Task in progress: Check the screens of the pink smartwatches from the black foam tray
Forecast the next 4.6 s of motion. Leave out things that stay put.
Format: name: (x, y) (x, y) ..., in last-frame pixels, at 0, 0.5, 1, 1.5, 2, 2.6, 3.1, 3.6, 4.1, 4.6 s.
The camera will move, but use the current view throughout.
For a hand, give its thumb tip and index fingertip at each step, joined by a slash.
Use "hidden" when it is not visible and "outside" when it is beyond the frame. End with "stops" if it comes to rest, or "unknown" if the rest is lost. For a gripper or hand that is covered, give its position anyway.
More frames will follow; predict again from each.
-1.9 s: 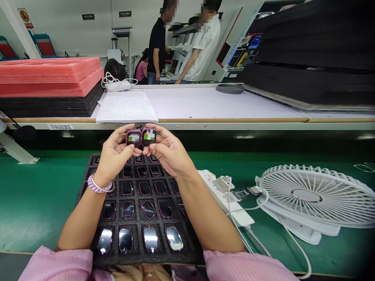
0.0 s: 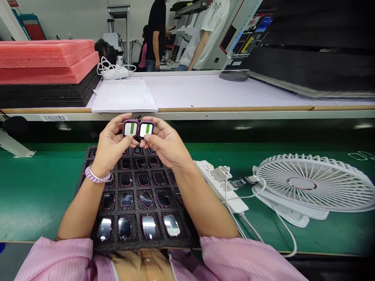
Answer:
left hand: (136, 136)/(132, 116) (137, 130)/(131, 121) (137, 135)/(131, 118) (135, 136)/(130, 115) (132, 127)/(129, 118) (132, 134)/(127, 111) (133, 127)/(133, 121) (133, 134)/(131, 113) (134, 136)/(131, 113) (137, 138)/(128, 121)
right hand: (141, 136)/(142, 120) (145, 128)/(144, 124) (142, 133)/(143, 123) (141, 138)/(144, 122) (148, 125)/(144, 122) (142, 137)/(143, 119) (145, 127)/(146, 126) (140, 137)/(146, 123) (141, 138)/(147, 122) (152, 127)/(145, 121)

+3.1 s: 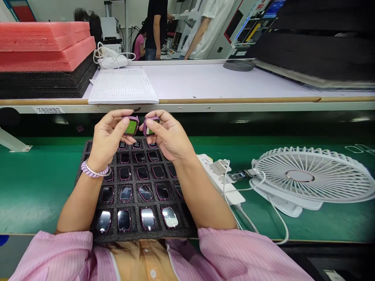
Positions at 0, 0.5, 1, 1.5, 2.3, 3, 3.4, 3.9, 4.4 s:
pink smartwatch: (131, 126) (130, 119) (131, 118) (124, 123) (90, 162) (92, 162) hidden hidden hidden
pink smartwatch: (151, 126) (151, 124) (151, 122) (149, 123) (107, 160) (105, 160) hidden hidden hidden
pink smartwatch: (124, 158) (124, 158) (124, 158) (124, 158) (126, 158) (126, 159) (117, 115) (116, 122) (117, 123)
pink smartwatch: (139, 157) (139, 157) (139, 157) (139, 157) (139, 157) (136, 157) (136, 129) (132, 123) (134, 122)
left hand: (132, 118)/(132, 112) (132, 127)/(130, 104) (134, 129)/(130, 104) (136, 130)/(127, 113) (95, 165)/(94, 151) (129, 163)/(127, 157) (125, 106)/(121, 112) (125, 123)/(120, 114) (126, 124)/(122, 113)
right hand: (145, 119)/(145, 118) (139, 129)/(145, 115) (141, 130)/(147, 113) (152, 119)/(145, 113) (106, 162)/(105, 151) (136, 161)/(135, 156) (129, 127)/(130, 126) (133, 125)/(131, 113) (137, 126)/(131, 110)

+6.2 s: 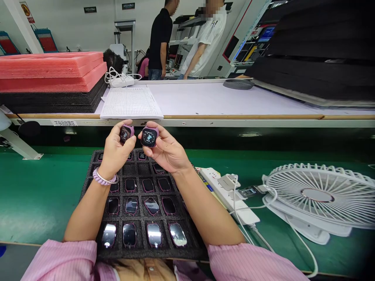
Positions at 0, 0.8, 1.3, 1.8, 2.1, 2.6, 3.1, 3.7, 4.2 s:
pink smartwatch: (127, 134) (128, 134) (128, 135) (130, 134) (133, 133) (134, 135) (134, 135) (136, 136) (137, 137)
left hand: (135, 136)/(132, 122) (138, 137)/(132, 122) (137, 137)/(134, 124) (133, 126)/(131, 123) (135, 135)/(133, 121) (137, 139)/(135, 127) (139, 139)/(134, 127) (137, 135)/(137, 124) (136, 137)/(139, 127)
right hand: (155, 137)/(145, 124) (154, 138)/(145, 125) (153, 140)/(145, 126) (151, 131)/(147, 127) (151, 136)/(147, 125) (149, 137)/(147, 127) (148, 141)/(146, 127) (148, 136)/(148, 128) (146, 137)/(147, 130)

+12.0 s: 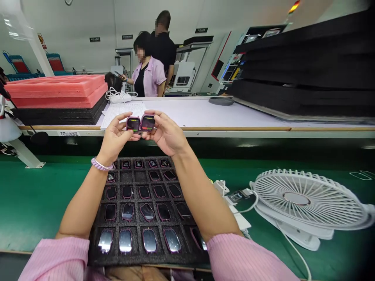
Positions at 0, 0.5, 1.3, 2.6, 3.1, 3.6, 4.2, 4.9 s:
pink smartwatch: (134, 124) (129, 101) (128, 107) (125, 139) (121, 140) (117, 141) (134, 153) hidden
pink smartwatch: (148, 123) (151, 97) (150, 110) (153, 140) hidden hidden (145, 157) (140, 176)
left hand: (136, 132)/(131, 114) (135, 114)/(127, 89) (140, 116)/(126, 95) (130, 143)/(125, 130) unknown
right hand: (150, 116)/(145, 114) (149, 109)/(145, 86) (151, 123)/(148, 99) (154, 144)/(151, 132) unknown

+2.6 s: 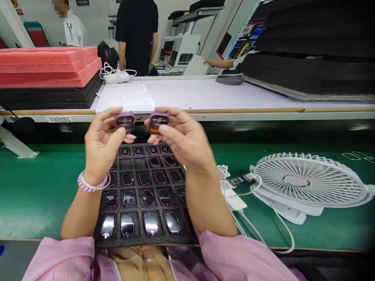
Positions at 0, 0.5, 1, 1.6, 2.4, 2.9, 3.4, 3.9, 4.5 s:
pink smartwatch: (125, 123) (120, 124) (115, 125) (134, 139) hidden hidden (125, 163) stops
pink smartwatch: (159, 123) hidden hidden (145, 143) (140, 163) stops
pink smartwatch: (155, 162) (155, 162) (155, 162) (155, 162) (155, 162) (152, 152) (121, 128) (124, 131) (123, 130)
pink smartwatch: (170, 161) (170, 161) (170, 161) (170, 161) (170, 161) (165, 154) (131, 132) (136, 129) (138, 129)

